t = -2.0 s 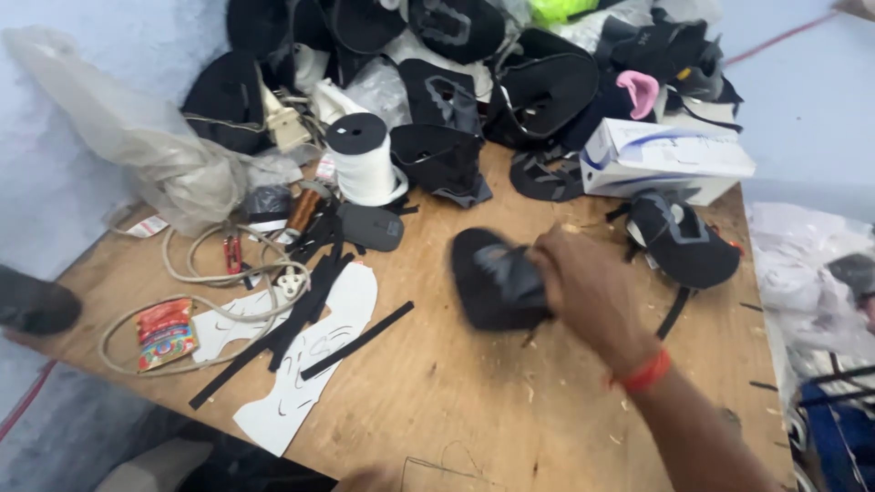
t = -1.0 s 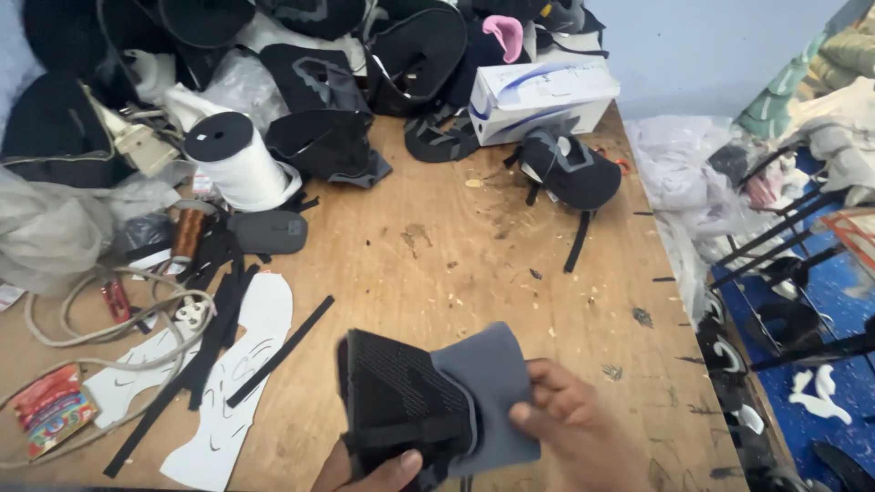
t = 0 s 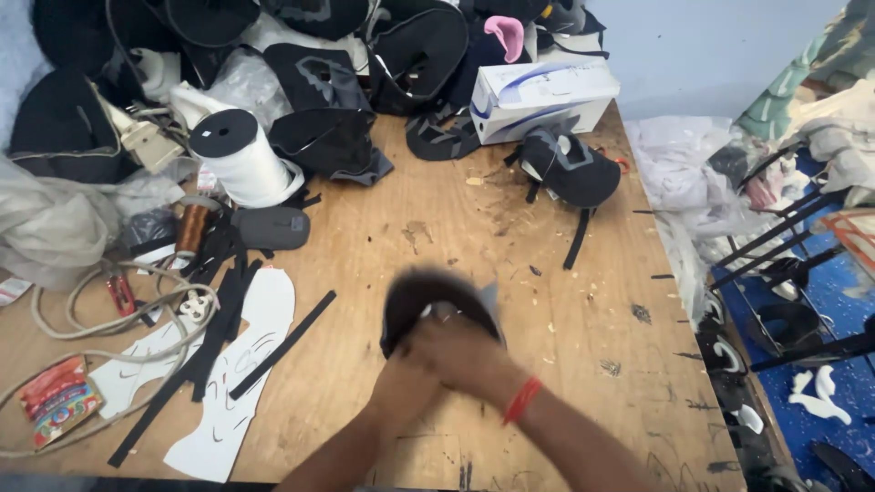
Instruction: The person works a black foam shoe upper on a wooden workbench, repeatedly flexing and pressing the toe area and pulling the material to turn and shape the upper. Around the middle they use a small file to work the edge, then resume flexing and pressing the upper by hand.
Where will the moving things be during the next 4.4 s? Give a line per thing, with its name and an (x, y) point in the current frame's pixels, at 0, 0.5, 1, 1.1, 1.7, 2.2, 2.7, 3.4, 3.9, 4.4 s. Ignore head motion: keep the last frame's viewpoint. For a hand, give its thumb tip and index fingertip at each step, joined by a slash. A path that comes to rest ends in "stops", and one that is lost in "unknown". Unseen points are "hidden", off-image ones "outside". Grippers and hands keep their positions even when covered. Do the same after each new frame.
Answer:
black and grey shoe upper: (437, 307) (466, 311) (474, 327) (472, 330) (456, 320) (474, 303) (468, 321) (472, 319) (453, 303) (463, 322)
left hand: (442, 371)/(451, 342) (447, 366)/(452, 337) (447, 378)/(451, 360) (448, 380)/(453, 351) (479, 385)/(470, 350) (475, 377)/(465, 353) (481, 343)/(481, 332) (479, 357)/(473, 336) (446, 319)/(453, 318) (441, 367)/(453, 349)
right hand: (437, 365)/(421, 360) (481, 353)/(482, 330) (484, 349)/(485, 348) (486, 357)/(487, 356) (463, 347)/(464, 345) (474, 341)/(482, 341) (474, 337)/(459, 328) (474, 338)/(468, 323) (479, 371)/(463, 348) (481, 348)/(468, 325)

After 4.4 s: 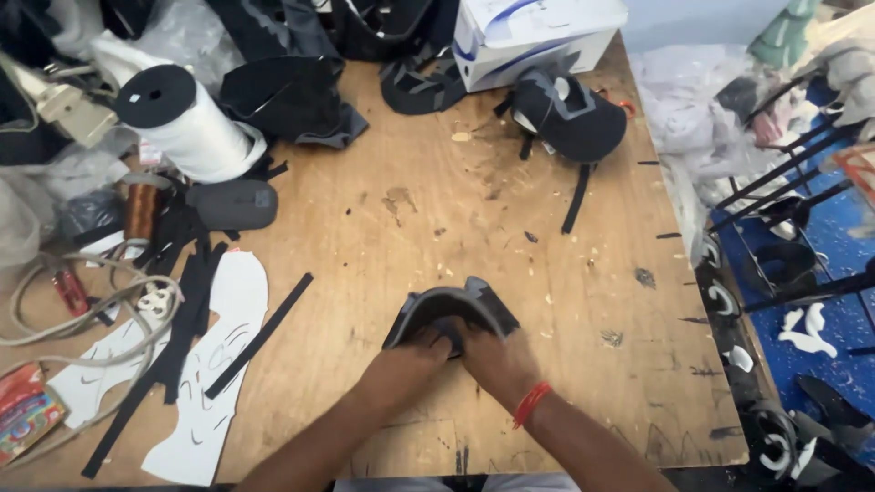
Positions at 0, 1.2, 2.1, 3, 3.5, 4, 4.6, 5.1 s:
black and grey shoe upper: (451, 314) (436, 291) (454, 318) (465, 325) (399, 310) (376, 320) (389, 317) (377, 320)
left hand: (429, 362)/(442, 342) (438, 314)/(441, 299) (426, 389)/(434, 367) (436, 369)/(448, 348) (417, 321)/(426, 303) (390, 321)/(401, 298) (388, 351)/(392, 329) (401, 325)/(396, 310)
right hand: (471, 341)/(457, 317) (460, 335)/(449, 313) (469, 334)/(459, 310) (461, 333)/(448, 310) (431, 352)/(425, 312) (421, 329)/(418, 314) (423, 315)/(414, 297) (419, 313)/(409, 298)

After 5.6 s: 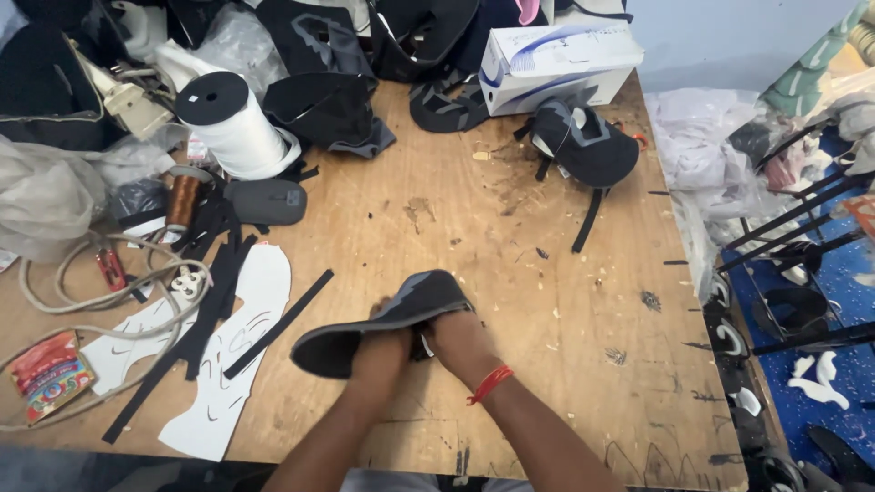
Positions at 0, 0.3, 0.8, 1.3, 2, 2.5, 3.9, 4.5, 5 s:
black and grey shoe upper: (388, 320) (390, 314) (397, 326) (405, 326) (415, 324) (411, 327) (414, 331) (432, 339) (434, 338)
left hand: (398, 324)/(403, 293) (401, 325)/(414, 301) (434, 346)/(431, 307) (427, 322)/(425, 304) (429, 334)/(440, 310) (415, 353)/(419, 314) (415, 363)/(414, 319) (440, 409)/(446, 376) (451, 406)/(448, 373)
right hand: (431, 328)/(432, 320) (431, 322)/(424, 306) (440, 330)/(425, 306) (450, 323)/(440, 307) (454, 355)/(450, 340) (419, 400)/(433, 340) (414, 387)/(433, 338) (445, 363)/(442, 331) (437, 355)/(429, 324)

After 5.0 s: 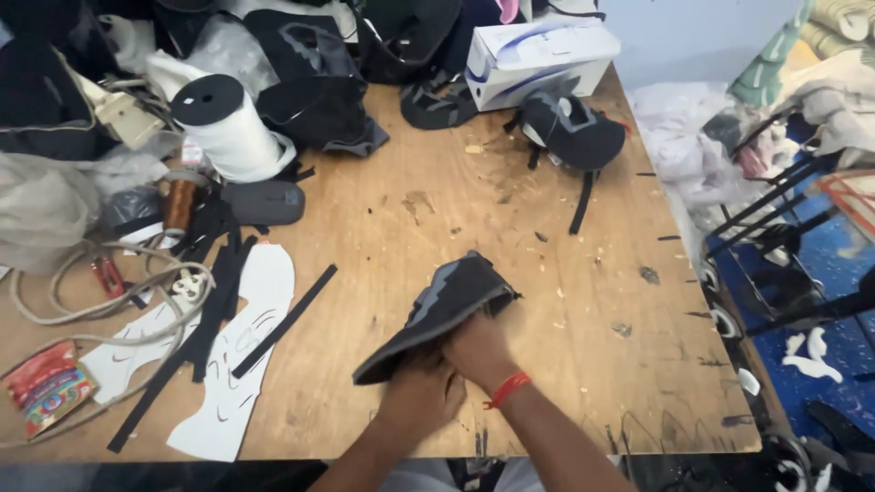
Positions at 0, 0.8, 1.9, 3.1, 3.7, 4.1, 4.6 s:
black and grey shoe upper: (437, 314) (453, 291) (495, 311) (494, 324) (507, 321) (505, 326) (482, 327)
left hand: (460, 378)/(454, 346) (462, 336)/(433, 297) (451, 338)/(460, 314) (479, 384)/(465, 332) (493, 420)/(483, 353) (508, 430)/(486, 363) (500, 431)/(477, 388)
right hand: (441, 331)/(432, 302) (471, 354)/(469, 360) (479, 302)/(470, 288) (492, 349)/(484, 333) (495, 336)/(489, 317) (477, 354)/(467, 342) (463, 365)/(448, 343)

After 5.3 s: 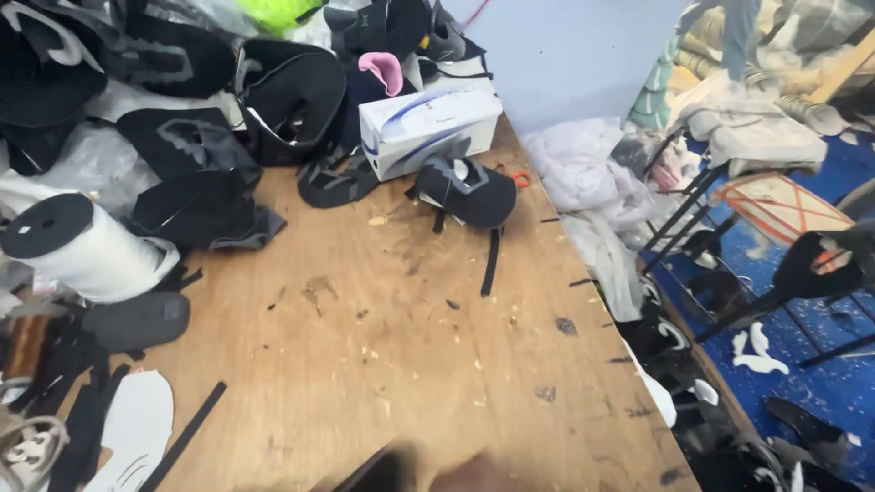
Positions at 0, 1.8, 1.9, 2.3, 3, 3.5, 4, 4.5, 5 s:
black and grey shoe upper: (465, 190) outside outside outside (350, 408) (382, 388) (397, 389) (399, 395) (411, 390)
right hand: (459, 425)/(457, 396) outside/(461, 469) outside/(451, 475) (464, 465)/(466, 454) (363, 478)/(342, 457) (416, 402)/(408, 391) (440, 405)/(430, 392) (433, 410)/(437, 412) (454, 411)/(445, 399)

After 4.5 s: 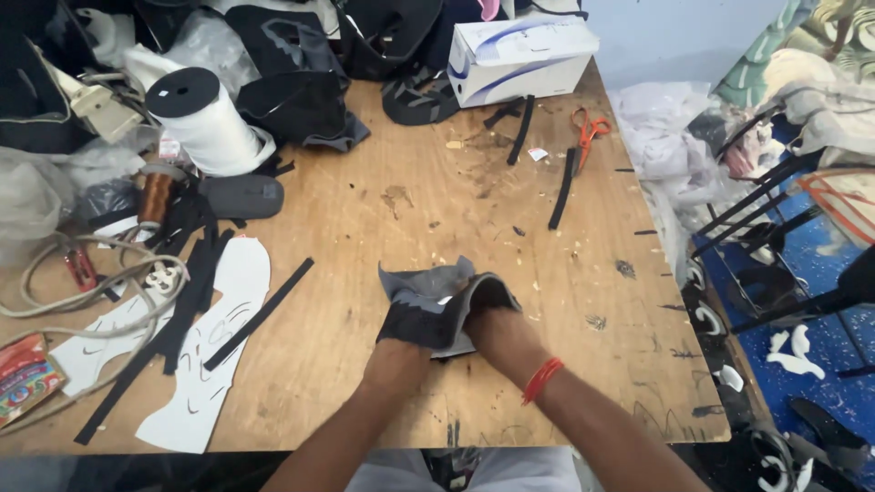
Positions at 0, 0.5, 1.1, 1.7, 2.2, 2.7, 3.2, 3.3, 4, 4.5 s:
black and grey shoe upper: (444, 305) (454, 307) (446, 320) (453, 289) (453, 308) (468, 336) (462, 320) (470, 314) (437, 280) (432, 320)
left hand: (427, 346)/(436, 316) (427, 356)/(430, 346) (458, 356)/(457, 315) (460, 350)/(448, 321) (458, 343)/(458, 307) (470, 328)/(464, 298) (465, 333)/(479, 311) (461, 336)/(481, 315) (423, 316)/(436, 302) (395, 383)/(412, 367)
right hand: (470, 327)/(473, 331) (488, 333)/(480, 323) (470, 339)/(464, 325) (443, 296)/(441, 286) (440, 335)/(436, 299) (447, 342)/(453, 304) (456, 342)/(449, 311) (458, 346)/(449, 317) (455, 345)/(446, 317) (453, 343)/(461, 349)

